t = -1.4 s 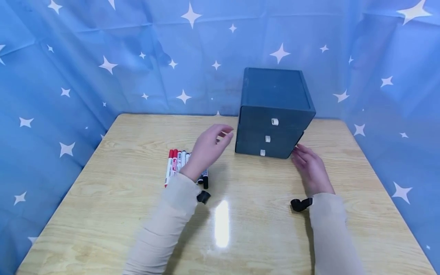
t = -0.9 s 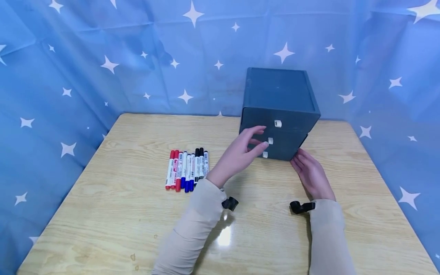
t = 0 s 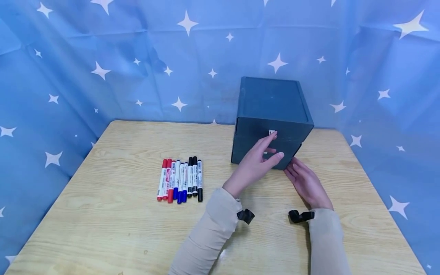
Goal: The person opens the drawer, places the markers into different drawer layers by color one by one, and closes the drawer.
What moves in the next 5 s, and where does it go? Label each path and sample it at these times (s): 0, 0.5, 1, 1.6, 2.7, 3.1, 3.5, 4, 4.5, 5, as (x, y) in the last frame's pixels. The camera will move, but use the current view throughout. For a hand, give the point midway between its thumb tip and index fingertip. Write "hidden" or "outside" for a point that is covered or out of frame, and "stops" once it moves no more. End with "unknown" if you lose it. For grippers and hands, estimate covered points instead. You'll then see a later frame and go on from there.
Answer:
dark teal top drawer with white pull tab: (274, 128) (274, 129) (275, 134) (275, 135) (276, 143) (277, 148) (277, 151) (279, 154) stops
left hand: (285, 143) (283, 141) (282, 146) (284, 146) (285, 159) (287, 165) (287, 169) (290, 176) (274, 175) (232, 152)

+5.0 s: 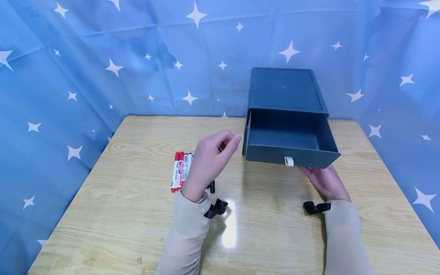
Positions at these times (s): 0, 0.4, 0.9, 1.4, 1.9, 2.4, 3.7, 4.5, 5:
black-capped whiteboard marker: (212, 186) (212, 186) (212, 186) (212, 186) (214, 173) (216, 175) (218, 167) hidden hidden
left hand: (243, 144) (229, 136) (224, 148) (222, 154) (224, 157) (225, 157) (229, 147) (229, 142) (226, 130)

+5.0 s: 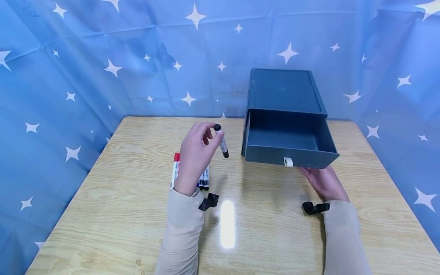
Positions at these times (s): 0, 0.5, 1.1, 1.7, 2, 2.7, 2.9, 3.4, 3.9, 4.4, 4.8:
black-capped whiteboard marker: (222, 142) (216, 129) (226, 125) (260, 134) (266, 141) (267, 143) (268, 143) (265, 142) (265, 143) (266, 144) hidden
left hand: (226, 130) (214, 124) (213, 125) (248, 134) (255, 137) (260, 139) stops

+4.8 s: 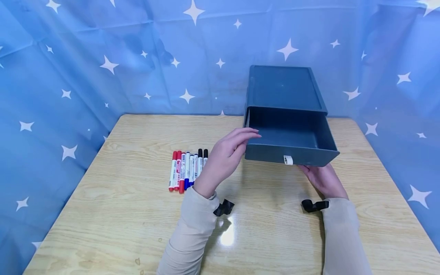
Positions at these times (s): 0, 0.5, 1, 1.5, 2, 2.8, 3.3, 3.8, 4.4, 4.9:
black-capped whiteboard marker: (206, 161) (206, 161) (206, 161) (206, 161) (206, 161) (217, 175) (224, 180) (226, 183) (229, 180) (249, 178)
left hand: (258, 138) (246, 131) (232, 127) (221, 137) (217, 151) (219, 157) (225, 162) (226, 162) (226, 148) (223, 134)

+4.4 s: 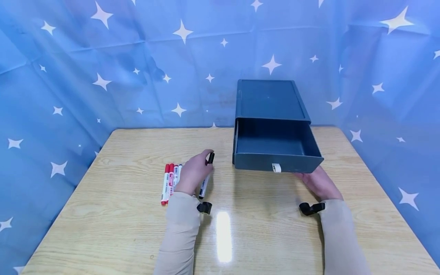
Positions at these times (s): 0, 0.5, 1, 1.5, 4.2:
black-capped whiteboard marker: (206, 176) (205, 161) (209, 145) (217, 140) hidden
left hand: (217, 157) (213, 143) (214, 136) (211, 135) (230, 137)
right hand: (303, 156) (304, 158) (301, 162) (300, 163) (295, 170)

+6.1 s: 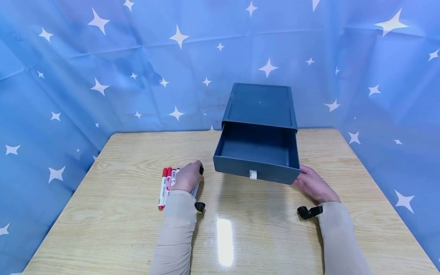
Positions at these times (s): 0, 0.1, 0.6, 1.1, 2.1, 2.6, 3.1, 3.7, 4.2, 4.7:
black-capped whiteboard marker: (197, 184) (197, 184) (196, 180) (196, 179) (196, 166) (193, 160) (193, 142) (190, 134) (202, 138) (215, 144)
left hand: (207, 172) (207, 172) (208, 167) (206, 163) (199, 153) (195, 149) (188, 136) (177, 132) (190, 134) (205, 135)

